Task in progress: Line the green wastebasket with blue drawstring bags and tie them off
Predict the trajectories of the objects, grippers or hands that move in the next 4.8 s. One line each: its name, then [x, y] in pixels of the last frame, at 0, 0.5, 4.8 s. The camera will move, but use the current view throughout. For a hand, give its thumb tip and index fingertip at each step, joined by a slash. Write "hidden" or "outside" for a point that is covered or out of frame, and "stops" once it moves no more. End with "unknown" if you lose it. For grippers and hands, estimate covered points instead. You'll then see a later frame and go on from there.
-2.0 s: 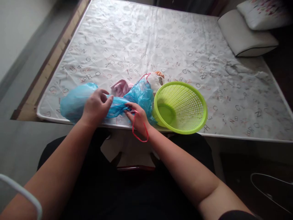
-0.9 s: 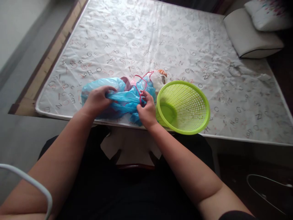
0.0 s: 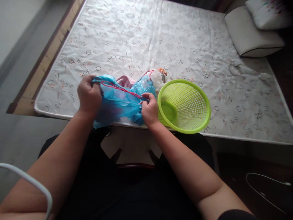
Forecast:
blue drawstring bag: [114, 103] [103, 98] [122, 73]
right hand: [144, 101]/[142, 96] [142, 100]/[141, 96] [124, 109]/[123, 102]

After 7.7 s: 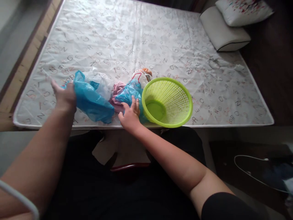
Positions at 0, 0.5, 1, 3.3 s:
blue drawstring bag: hidden [76, 105] [61, 104] [61, 104]
blue drawstring bag: [130, 95] [130, 99] [122, 106] [155, 88]
right hand: [120, 113]/[121, 105] [128, 109]/[126, 103] [113, 127]/[106, 124] [178, 104]/[165, 97]

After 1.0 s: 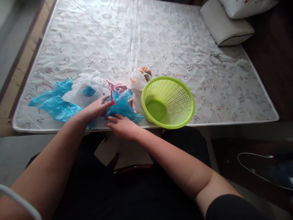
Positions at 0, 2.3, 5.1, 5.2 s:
blue drawstring bag: [122, 107] [155, 94] [158, 110] [157, 111]
right hand: [113, 129]/[106, 126] [181, 107]/[166, 99] [194, 104]/[192, 100] [198, 102]/[194, 95]

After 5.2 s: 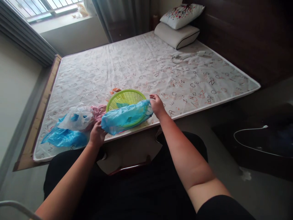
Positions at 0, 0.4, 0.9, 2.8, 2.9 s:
blue drawstring bag: [126, 118] [126, 120] [126, 115] [118, 131] [118, 131]
green mesh wastebasket: [127, 104] [127, 104] [127, 104] [109, 131] [108, 132]
right hand: [151, 101]/[148, 97] [142, 108]/[140, 102] [146, 103]/[145, 102] [129, 112]/[129, 108] [128, 112]/[129, 106]

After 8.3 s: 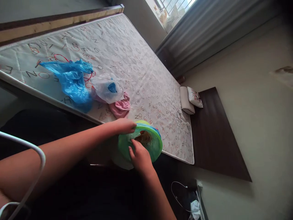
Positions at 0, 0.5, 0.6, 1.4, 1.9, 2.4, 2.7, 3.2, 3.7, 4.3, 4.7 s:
blue drawstring bag: [140, 142] [138, 148] [137, 148] [138, 147] [139, 145] [148, 140] [150, 140] [155, 145] [155, 144] [156, 141] [154, 133]
green mesh wastebasket: [140, 142] [140, 148] [138, 149] [135, 147] [137, 146] [148, 140] [151, 140] [151, 142] [152, 136] [153, 133] [151, 130]
small clear bag with orange scraps: [143, 137] [143, 137] [143, 137] [143, 137] [143, 137] [145, 135] [149, 136] [150, 141] [150, 137] [149, 132] [149, 129]
left hand: [134, 130]/[132, 131] [133, 132]/[131, 131] [134, 131]/[133, 129] [137, 129]/[135, 128] [138, 127]/[139, 127] [136, 135]/[134, 132] [139, 124]/[137, 132] [139, 138]/[138, 129] [137, 140]/[136, 136] [137, 140]/[138, 139] [137, 124]/[137, 125]
right hand: [131, 147]/[131, 139] [155, 136]/[153, 139] [153, 138]/[153, 140] [160, 135]/[161, 132] [165, 132]/[164, 132] [172, 130]/[172, 129] [162, 135]/[167, 132] [169, 137]/[169, 137] [171, 139]/[171, 137] [173, 138]/[174, 138] [169, 136]/[171, 138]

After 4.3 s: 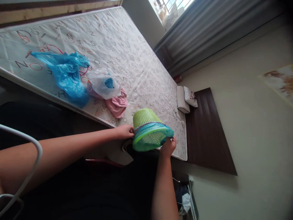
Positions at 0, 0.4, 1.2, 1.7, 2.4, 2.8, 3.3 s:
blue drawstring bag: [152, 137] [150, 130] [139, 130] [136, 127] [138, 126] [140, 120] [144, 115]
green mesh wastebasket: [149, 128] [147, 126] [137, 128] [134, 123] stops
small clear bag with orange scraps: [145, 128] [145, 125] [133, 126] [130, 125] hidden hidden hidden
left hand: [133, 136]/[134, 135] [134, 120]/[133, 121] [132, 112]/[130, 113] [133, 111]/[132, 112] [137, 130]/[136, 131] [143, 136]/[144, 137] [131, 87]/[132, 77]
right hand: [168, 134]/[169, 135] [164, 133]/[166, 134] [154, 134]/[156, 137] [146, 134]/[146, 137] [148, 132]/[147, 138] [149, 128]/[151, 133] [167, 129]/[168, 129]

